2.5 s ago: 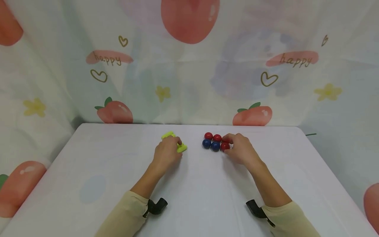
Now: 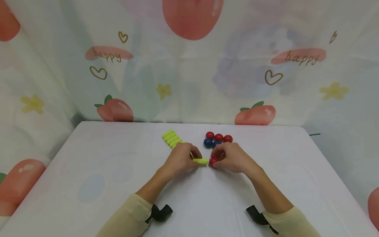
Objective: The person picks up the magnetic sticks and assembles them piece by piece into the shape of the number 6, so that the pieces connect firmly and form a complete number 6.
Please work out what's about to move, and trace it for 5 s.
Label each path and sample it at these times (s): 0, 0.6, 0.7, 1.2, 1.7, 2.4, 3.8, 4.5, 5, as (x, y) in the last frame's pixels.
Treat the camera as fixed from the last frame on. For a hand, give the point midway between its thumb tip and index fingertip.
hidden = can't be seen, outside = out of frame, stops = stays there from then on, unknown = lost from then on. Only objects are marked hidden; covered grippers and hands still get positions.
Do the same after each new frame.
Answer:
blue magnetic ball: (208, 143) (208, 143) (208, 143) (208, 143) (208, 143) (208, 143) (204, 144) (193, 149) (186, 154)
left hand: (206, 161) (207, 162) (206, 162) (206, 162) (205, 161) (211, 143) (214, 145) (203, 149) (197, 154)

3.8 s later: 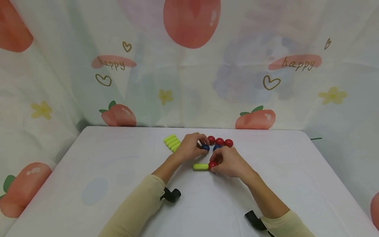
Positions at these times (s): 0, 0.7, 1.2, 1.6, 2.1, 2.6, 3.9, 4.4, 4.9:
blue magnetic ball: (205, 148) (193, 153) (187, 157) (187, 161) stops
left hand: (214, 149) (203, 153) (197, 158) (196, 161) (197, 163) (197, 162) (187, 152) stops

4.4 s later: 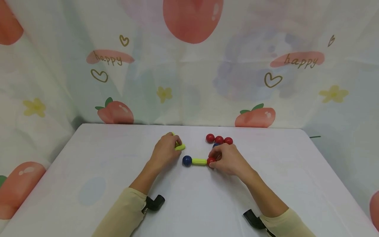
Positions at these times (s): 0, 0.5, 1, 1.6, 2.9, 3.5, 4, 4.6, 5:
yellow-green magnetic stick: (179, 148) (180, 148) (178, 151) (176, 162) (187, 174) stops
left hand: (187, 149) (188, 149) (187, 152) (185, 163) (193, 170) (193, 170) (189, 163) (196, 161) (195, 160)

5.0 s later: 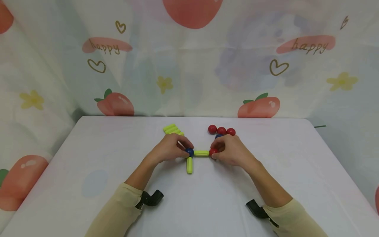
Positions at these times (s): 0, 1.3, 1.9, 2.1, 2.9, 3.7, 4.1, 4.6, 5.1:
blue magnetic ball: (219, 136) (220, 140) (220, 142) (215, 150) (196, 177) (191, 176) stops
right hand: (218, 153) (225, 140) (225, 142) (219, 150) (204, 178) (198, 177) (198, 177) (198, 177) (205, 167)

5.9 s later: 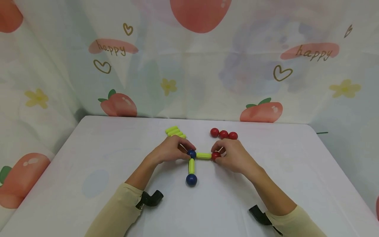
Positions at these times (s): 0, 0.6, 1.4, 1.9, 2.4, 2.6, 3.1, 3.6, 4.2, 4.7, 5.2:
yellow-green magnetic stick: hidden hidden (180, 138) (181, 140) (180, 144) (180, 148) (179, 160) (184, 179) (191, 192) stops
left hand: (199, 154) (190, 142) (189, 138) (189, 141) (189, 144) (190, 148) (187, 160) (193, 175) (199, 188) (199, 190) (199, 191)

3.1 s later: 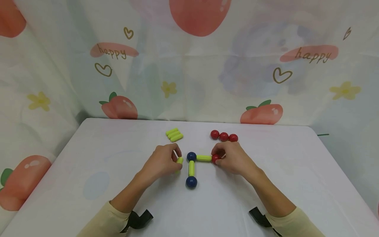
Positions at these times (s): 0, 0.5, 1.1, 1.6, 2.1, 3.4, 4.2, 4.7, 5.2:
yellow-green magnetic stick: (179, 162) (184, 182) (191, 195) (191, 197) (191, 197) (190, 195) stops
left hand: (187, 162) (193, 178) (199, 190) (199, 192) (199, 193) (197, 191) (195, 175) (200, 154) (200, 155)

